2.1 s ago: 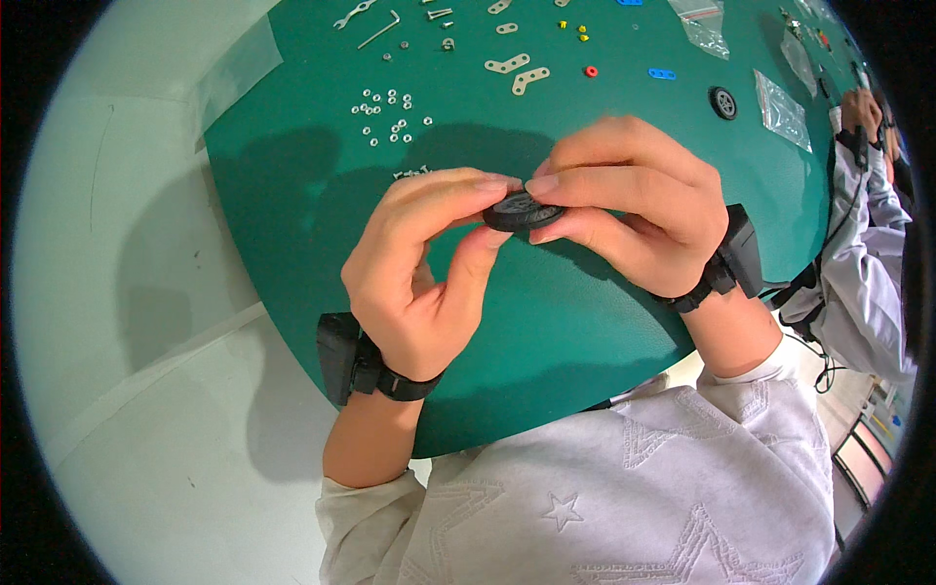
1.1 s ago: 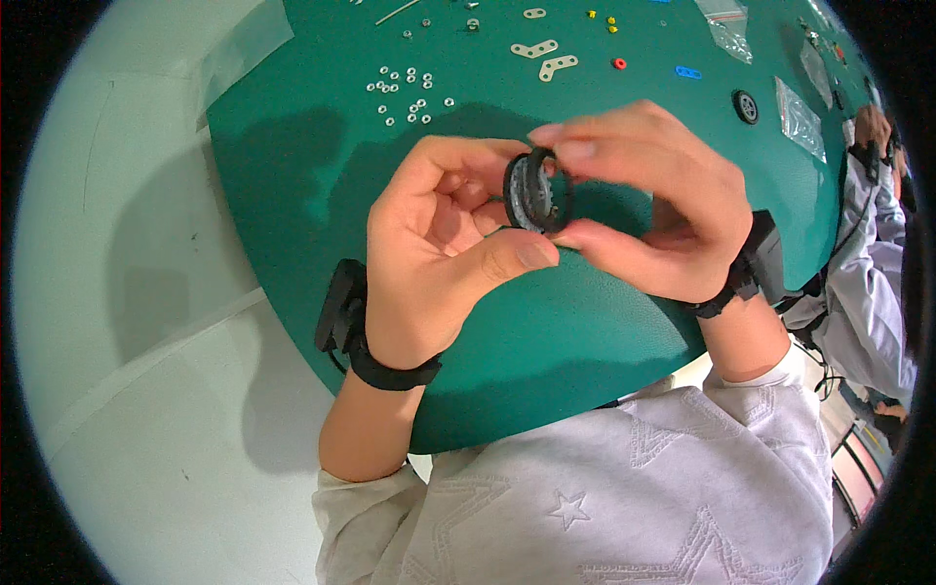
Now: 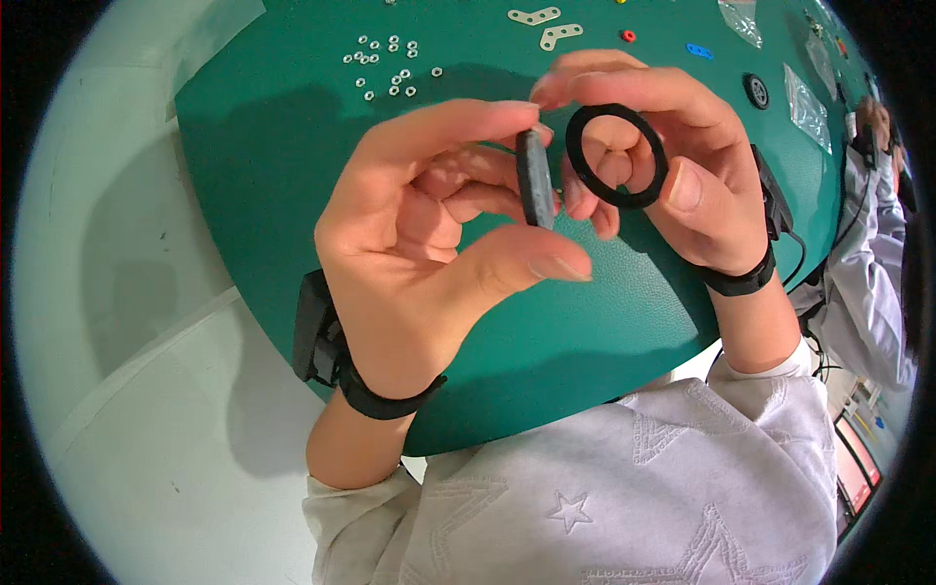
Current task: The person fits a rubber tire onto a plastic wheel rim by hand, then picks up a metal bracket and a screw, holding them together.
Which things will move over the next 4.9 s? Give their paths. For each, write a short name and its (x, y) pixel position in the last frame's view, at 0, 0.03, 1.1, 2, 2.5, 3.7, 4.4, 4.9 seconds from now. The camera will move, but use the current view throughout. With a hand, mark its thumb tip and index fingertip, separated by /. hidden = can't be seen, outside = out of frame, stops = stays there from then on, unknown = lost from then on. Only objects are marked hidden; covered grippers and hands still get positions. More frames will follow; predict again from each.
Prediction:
gray plastic wheel rim with black edge: (534, 180) (536, 181) (542, 174) (547, 164) (546, 148) stops
black rubber tire ring: (616, 155) (615, 157) (587, 167) (578, 158) (584, 142) (571, 146) stops
left hand: (577, 307)/(502, 96) (581, 309)/(506, 97) (579, 295)/(486, 103) (593, 286)/(495, 77) (586, 268)/(521, 90) (583, 234)/(509, 82) (577, 247)/(513, 93) (578, 229)/(508, 87)
right hand: (694, 184)/(568, 52) (694, 181)/(572, 52) (603, 264)/(593, 128) (607, 259)/(582, 123) (616, 222)/(584, 103) (588, 230)/(562, 119) stops

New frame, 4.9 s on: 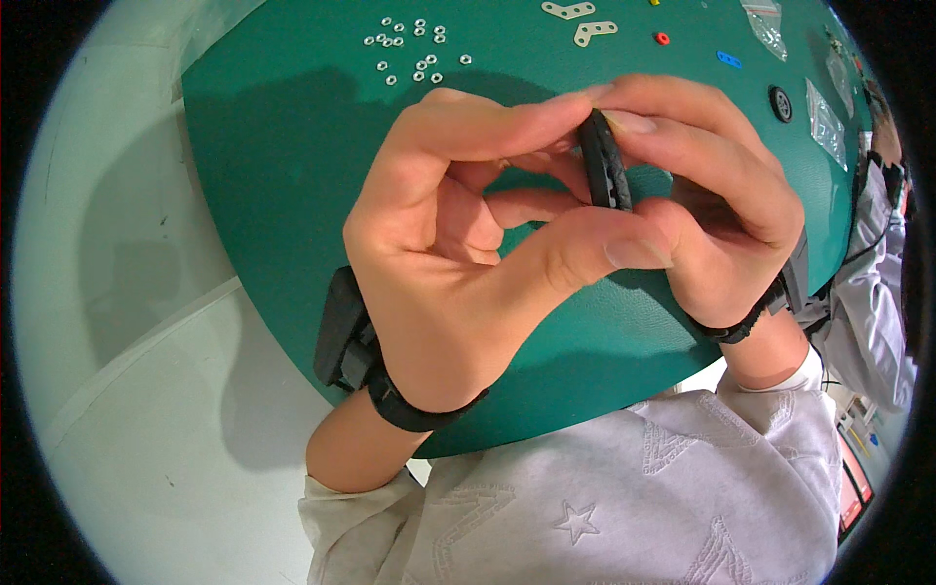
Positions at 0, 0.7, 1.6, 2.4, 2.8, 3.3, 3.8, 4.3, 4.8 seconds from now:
gray plastic wheel rim with black edge: (600, 161) (597, 153) (566, 178) (558, 176) (577, 187) (595, 186) (599, 199) (580, 196) (561, 202)
black rubber tire ring: (613, 159) (646, 158) (662, 126) (613, 167) (592, 187) (606, 186) (611, 199) (592, 196) (573, 201)
left hand: (621, 247)/(557, 88) (635, 269)/(551, 58) (610, 276)/(514, 82) (603, 285)/(504, 74) (603, 322)/(509, 76) (619, 352)/(526, 91) (590, 386)/(547, 110) (582, 371)/(545, 131) (572, 327)/(537, 132)
right hand: (624, 251)/(602, 127) (665, 270)/(649, 78) (781, 245)/(651, 46) (658, 259)/(634, 91) (622, 292)/(600, 149) (628, 289)/(610, 150) (629, 309)/(613, 168) (618, 286)/(595, 165) (604, 283)/(580, 177)

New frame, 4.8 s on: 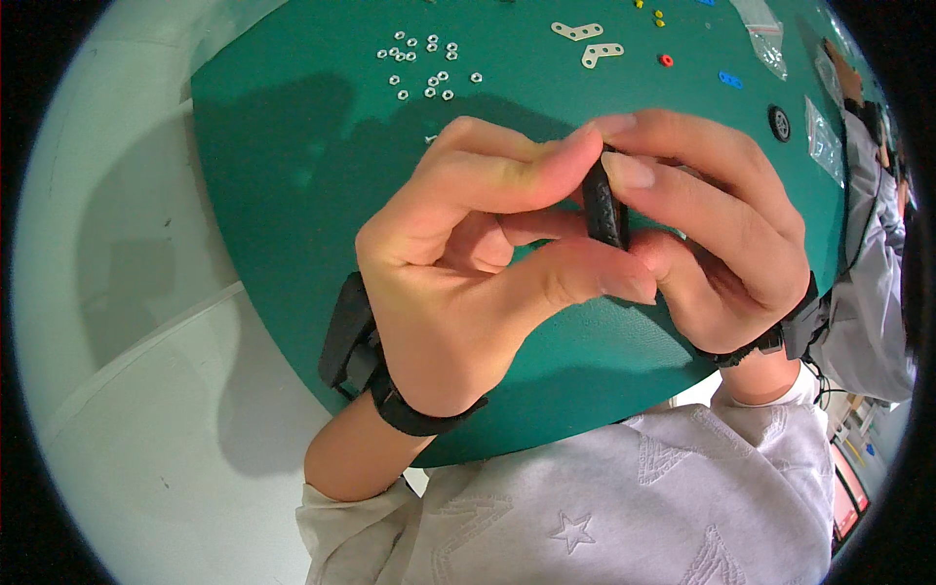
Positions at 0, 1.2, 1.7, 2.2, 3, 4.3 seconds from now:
gray plastic wheel rim with black edge: (603, 200) (637, 257) (623, 222) (610, 226) (628, 236) (622, 206)
black rubber tire ring: (613, 200) (641, 260) (626, 227) (613, 230) (633, 238) (625, 208)
left hand: (609, 317)/(587, 136) (618, 279)/(616, 229) (593, 243)/(603, 198) (586, 229)/(591, 207) (591, 266)/(591, 251) (601, 258)/(609, 180)
right hand: (636, 277)/(619, 179) (652, 277)/(653, 214) (653, 235)/(665, 183) (642, 237)/(651, 198) (669, 232)/(703, 217) (655, 203)/(678, 178)

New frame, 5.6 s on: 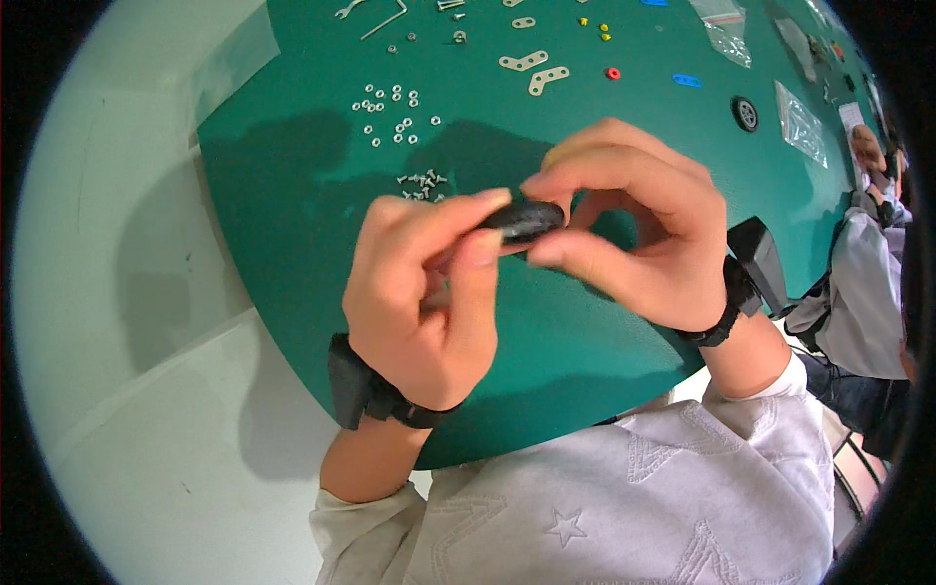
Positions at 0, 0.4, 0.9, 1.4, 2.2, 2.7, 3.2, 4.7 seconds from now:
gray plastic wheel rim with black edge: (522, 222) (530, 214) (509, 193) (536, 196) (504, 204) (490, 170) (540, 175) (758, 128)
black rubber tire ring: (524, 222) (530, 215) (509, 191) (536, 196) (504, 204) (490, 170) (540, 175) (758, 128)
left hand: (497, 235)/(507, 205) (510, 222)/(504, 190) (479, 195)/(465, 171) (499, 202)/(498, 178) (476, 215)/(474, 209) (450, 172)/(448, 168) (530, 195)/(517, 174) unknown
right hand: (541, 252)/(551, 195) (561, 222)/(563, 195) (546, 213)/(551, 188) (563, 199)/(556, 172) (523, 219)/(542, 200) (506, 189)/(500, 172) (558, 170)/(561, 163) (748, 137)/(746, 95)

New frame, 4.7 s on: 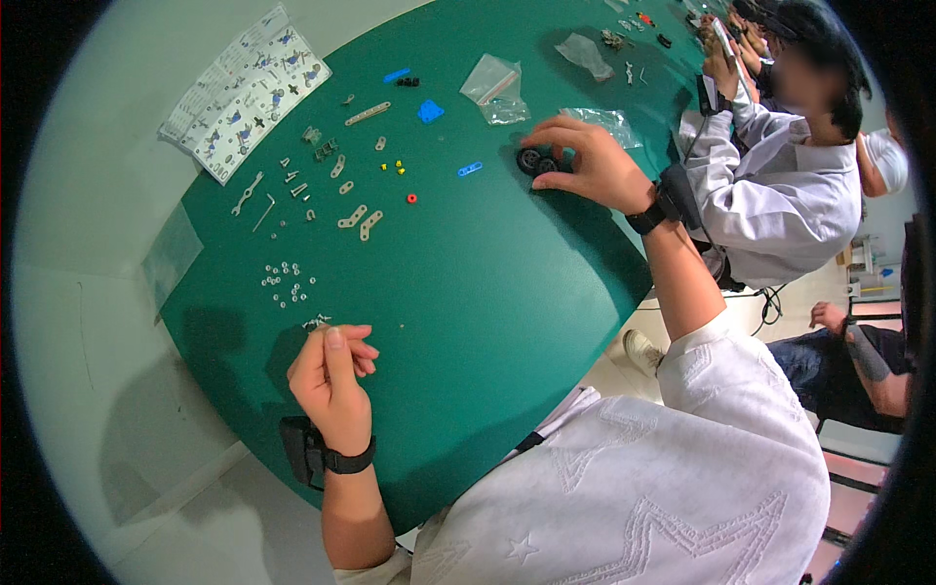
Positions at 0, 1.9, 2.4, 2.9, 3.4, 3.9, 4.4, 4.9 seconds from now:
gray plastic wheel rim with black edge: (546, 167) (550, 173) (550, 173) (471, 275) (374, 402) (219, 315) (208, 311) (200, 318)
black rubber tire ring: (546, 167) (550, 173) (550, 173) (471, 275) (374, 402) (219, 315) (208, 311) (200, 318)
gray wheel with black tire: (528, 158) (409, 330) (557, 161) (563, 166) (368, 390) (221, 305) (212, 304) (203, 305)
right hand: (541, 178)/(529, 146) (422, 336)/(434, 334) (566, 163)/(558, 150) (567, 184)/(552, 157) (401, 413)/(373, 395) (415, 284)/(385, 259) (538, 156)/(532, 154) (537, 160)/(529, 160)

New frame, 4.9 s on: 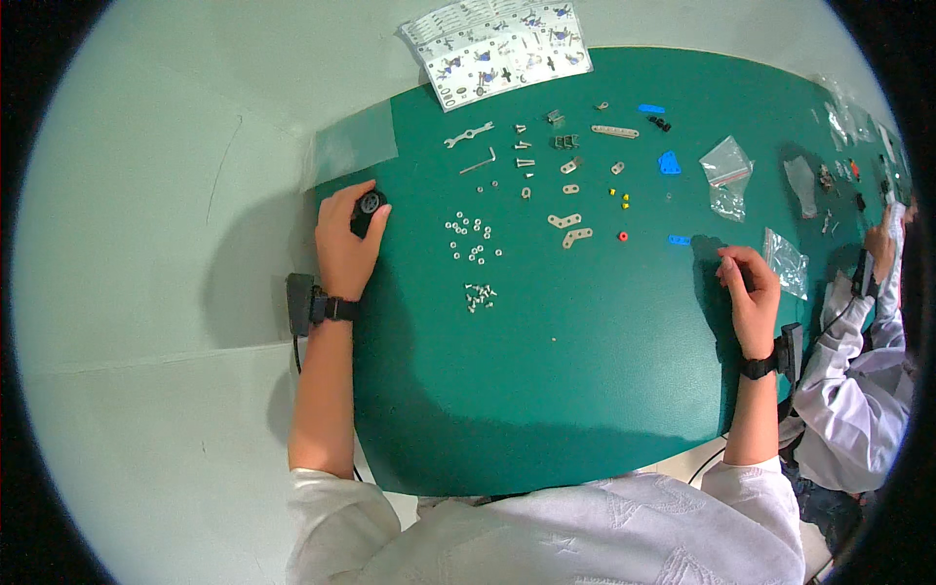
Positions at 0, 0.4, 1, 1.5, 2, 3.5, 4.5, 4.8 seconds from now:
left hand: (386, 208)/(371, 184) (431, 223)/(432, 209) (409, 222)/(410, 216) (405, 222)/(402, 222) (394, 217)/(400, 208) (391, 218)/(396, 208) (446, 246)/(437, 216) (497, 293)/(495, 281)
right hand: (726, 261)/(720, 256) (725, 260)/(720, 255) (751, 251)/(736, 259) (750, 252)/(736, 266) (706, 190)/(705, 176) (620, 141)/(626, 134) (553, 223)/(545, 206) (532, 291)/(523, 274)

